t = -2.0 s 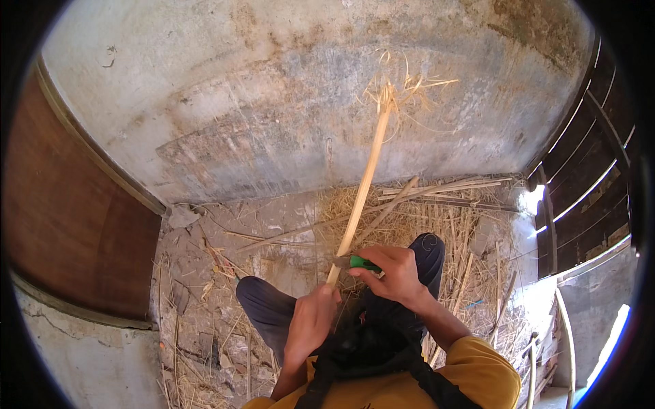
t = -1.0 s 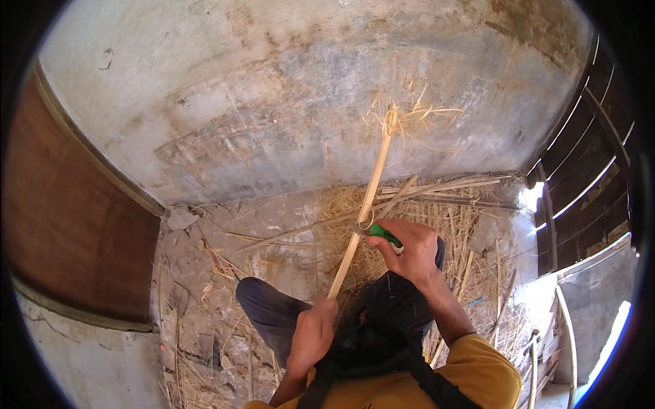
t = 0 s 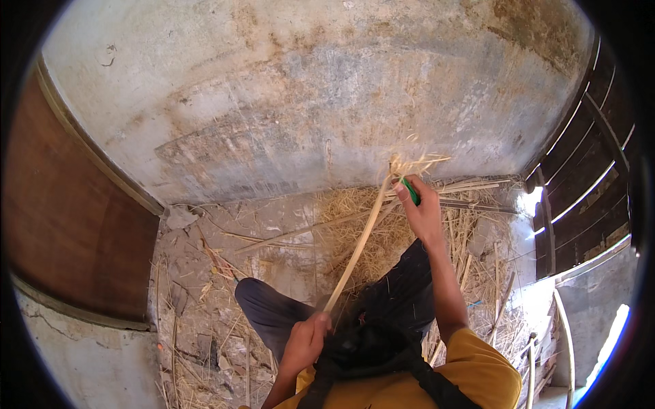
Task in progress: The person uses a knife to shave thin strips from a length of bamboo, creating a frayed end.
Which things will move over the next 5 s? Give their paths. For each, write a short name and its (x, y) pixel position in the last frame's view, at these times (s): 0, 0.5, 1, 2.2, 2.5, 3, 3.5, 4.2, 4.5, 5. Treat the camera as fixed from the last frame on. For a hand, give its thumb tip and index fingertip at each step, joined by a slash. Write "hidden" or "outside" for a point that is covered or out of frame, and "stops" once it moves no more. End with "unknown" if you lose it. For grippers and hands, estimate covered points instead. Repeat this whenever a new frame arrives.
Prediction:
long bamboo strip with frayed end: (363, 237) (365, 211) (367, 211) (372, 173) (362, 170) (369, 168) (369, 169) (370, 170) (380, 184) (378, 191)
green utility knife: (408, 188) (381, 232) (383, 228) (378, 242) (362, 263) (351, 273) (350, 273) (350, 272) (383, 228) (390, 216)
left hand: (323, 313)/(328, 327) (330, 299)/(337, 304) (339, 298)/(334, 289) (329, 292)/(336, 282) (330, 288)/(336, 276) (329, 287)/(334, 293) (330, 290)/(335, 288) (328, 293)/(332, 287) (331, 304)/(336, 294) (325, 304)/(331, 304)
right hand: (397, 184)/(399, 181) (362, 239)/(360, 225) (361, 236)/(358, 230) (368, 248)/(367, 243) (354, 272)/(355, 259) (345, 284)/(350, 267) (344, 283)/(350, 265) (344, 281)/(353, 264) (368, 236)/(378, 225) (379, 221)/(387, 209)

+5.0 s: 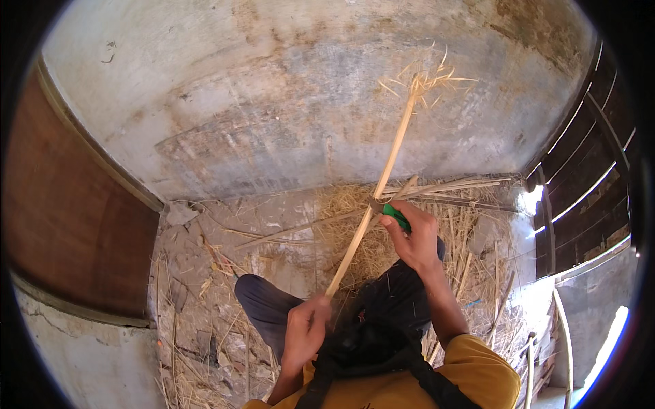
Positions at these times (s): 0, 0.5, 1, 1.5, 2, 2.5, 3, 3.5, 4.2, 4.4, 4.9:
long bamboo strip with frayed end: (380, 188) (388, 188) (382, 195) (373, 220) (382, 184) (374, 166) (379, 170) (379, 168) (376, 174) (381, 189) (368, 181)
green utility knife: (392, 213) (397, 221) (393, 220) (432, 178) (409, 224) (363, 268) (356, 273) (357, 271) (362, 261) (395, 228) (395, 229)
left hand: (326, 301)/(331, 301) (322, 301)/(326, 303) (319, 312)/(320, 303) (315, 315)/(316, 309) (329, 301)/(329, 283) (332, 288)/(327, 278) (334, 289)/(329, 281) (330, 289)/(326, 285) (326, 298)/(320, 292) (329, 306)/(323, 300) (324, 303)/(322, 303)
right hand: (380, 218)/(388, 206) (384, 228)/(394, 210) (384, 221)/(392, 206) (427, 177)/(426, 174) (393, 231)/(398, 219) (356, 279)/(359, 260) (350, 284)/(354, 264) (350, 280)/(358, 262) (356, 270)/(364, 253) (384, 232)/(392, 222) (370, 234)/(366, 224)

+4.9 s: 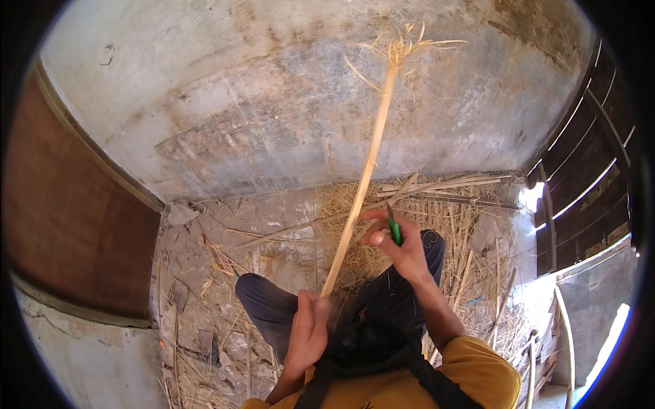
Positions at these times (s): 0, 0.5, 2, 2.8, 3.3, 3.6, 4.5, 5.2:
long bamboo strip with frayed end: (366, 179) (384, 174) (378, 171) (381, 166) (384, 177) (382, 180) (380, 183) (392, 192)
green utility knife: (394, 227) (386, 235) (377, 248) (377, 250) (381, 251) (380, 252) (378, 252) (411, 221)
left hand: (324, 301)/(322, 301) (336, 287)/(354, 291) (332, 291)/(331, 287) (327, 286)/(331, 274) (336, 291)/(331, 279) (332, 293)/(330, 283) (330, 295)/(331, 288) (334, 306)/(340, 299)
right hand: (369, 232)/(365, 222) (356, 247)/(355, 244) (365, 257)/(376, 241) (364, 259)/(374, 241) (367, 260)/(377, 242) (367, 260)/(377, 244) (364, 259)/(375, 242) (392, 226)/(402, 213)

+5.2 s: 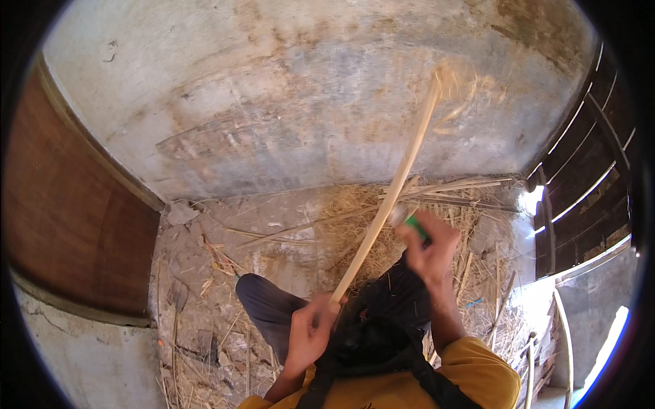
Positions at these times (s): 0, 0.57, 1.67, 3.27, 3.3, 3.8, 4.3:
long bamboo strip with frayed end: (393, 194) (371, 186) (383, 183) (380, 182) (380, 182) (384, 187) (378, 190)
green utility knife: (412, 223) (403, 227) (379, 254) (392, 239) (391, 240) (391, 246) (385, 253)
left hand: (335, 307)/(341, 300) (326, 305)/(327, 297) (336, 306)/(336, 295) (353, 268)/(347, 243) (353, 268)/(348, 244) (353, 275)/(349, 253) (346, 283)/(344, 261)
right hand: (394, 227)/(404, 215) (387, 237)/(390, 223) (367, 263)/(378, 245) (378, 249)/(388, 231) (378, 250)/(387, 231) (376, 256)/(387, 236) (369, 262)/(382, 240)

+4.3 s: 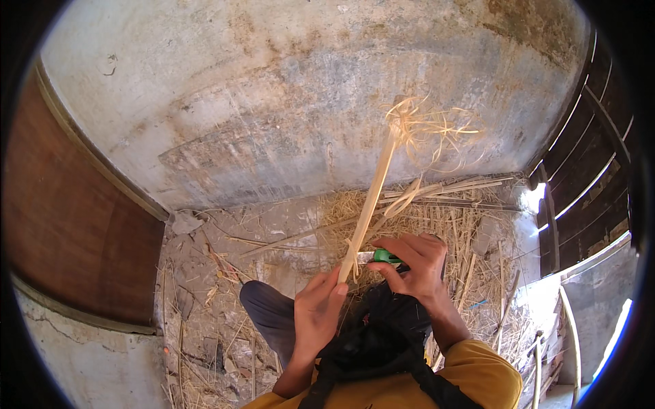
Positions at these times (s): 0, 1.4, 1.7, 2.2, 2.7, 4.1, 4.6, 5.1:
long bamboo strip with frayed end: (374, 195) (372, 203) (373, 208) (377, 239) (369, 238) (361, 226) (365, 215) (366, 214)
green utility knife: (382, 257) (385, 252) (389, 245) (424, 193) (414, 193) (386, 254) (370, 272) (373, 269)
left hand: (345, 287)/(342, 265) (344, 297)/(342, 278) (343, 302)/(340, 285) (346, 315)/(346, 298) (341, 313)/(338, 296) (340, 293)/(327, 273) stops
right hand: (367, 266)/(379, 244) (369, 260)/(383, 238) (374, 251)/(387, 231) (413, 196)/(422, 184) (405, 203)/(409, 186) (372, 265)/(379, 246) (361, 284)/(365, 261) (364, 278)/(370, 254)

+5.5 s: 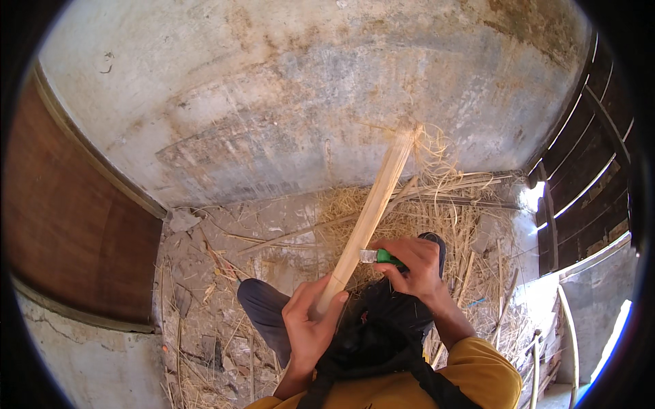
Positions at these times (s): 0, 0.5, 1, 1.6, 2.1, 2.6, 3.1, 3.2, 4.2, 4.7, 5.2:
long bamboo strip with frayed end: (368, 220) (368, 214) (369, 214) (366, 219) (363, 222) (360, 227) (367, 248) (361, 251) (351, 230) (352, 222) (355, 215)
green utility knife: (384, 257) (373, 269) (374, 268) (375, 265) (374, 265) (376, 259) (423, 201) (416, 202) (388, 240) (360, 271) (362, 266)
left hand: (340, 294)/(330, 274) (338, 293)/(328, 272) (341, 297)/(331, 272) (339, 298)/(327, 273) (336, 301)/(324, 276) (334, 304)/(323, 279) (338, 316)/(328, 293) (337, 319)/(326, 297) (325, 306)/(322, 287) (325, 300)/(327, 283) (325, 298)/(334, 291)
right hand: (370, 268)/(375, 246) (362, 281)/(367, 255) (365, 277)/(370, 254) (366, 274)/(371, 249) (364, 273)/(370, 249) (366, 267)/(372, 244) (409, 217)/(411, 205) (413, 207)/(416, 196) (374, 251)/(378, 236) (353, 283)/(359, 260) (353, 275)/(358, 256)

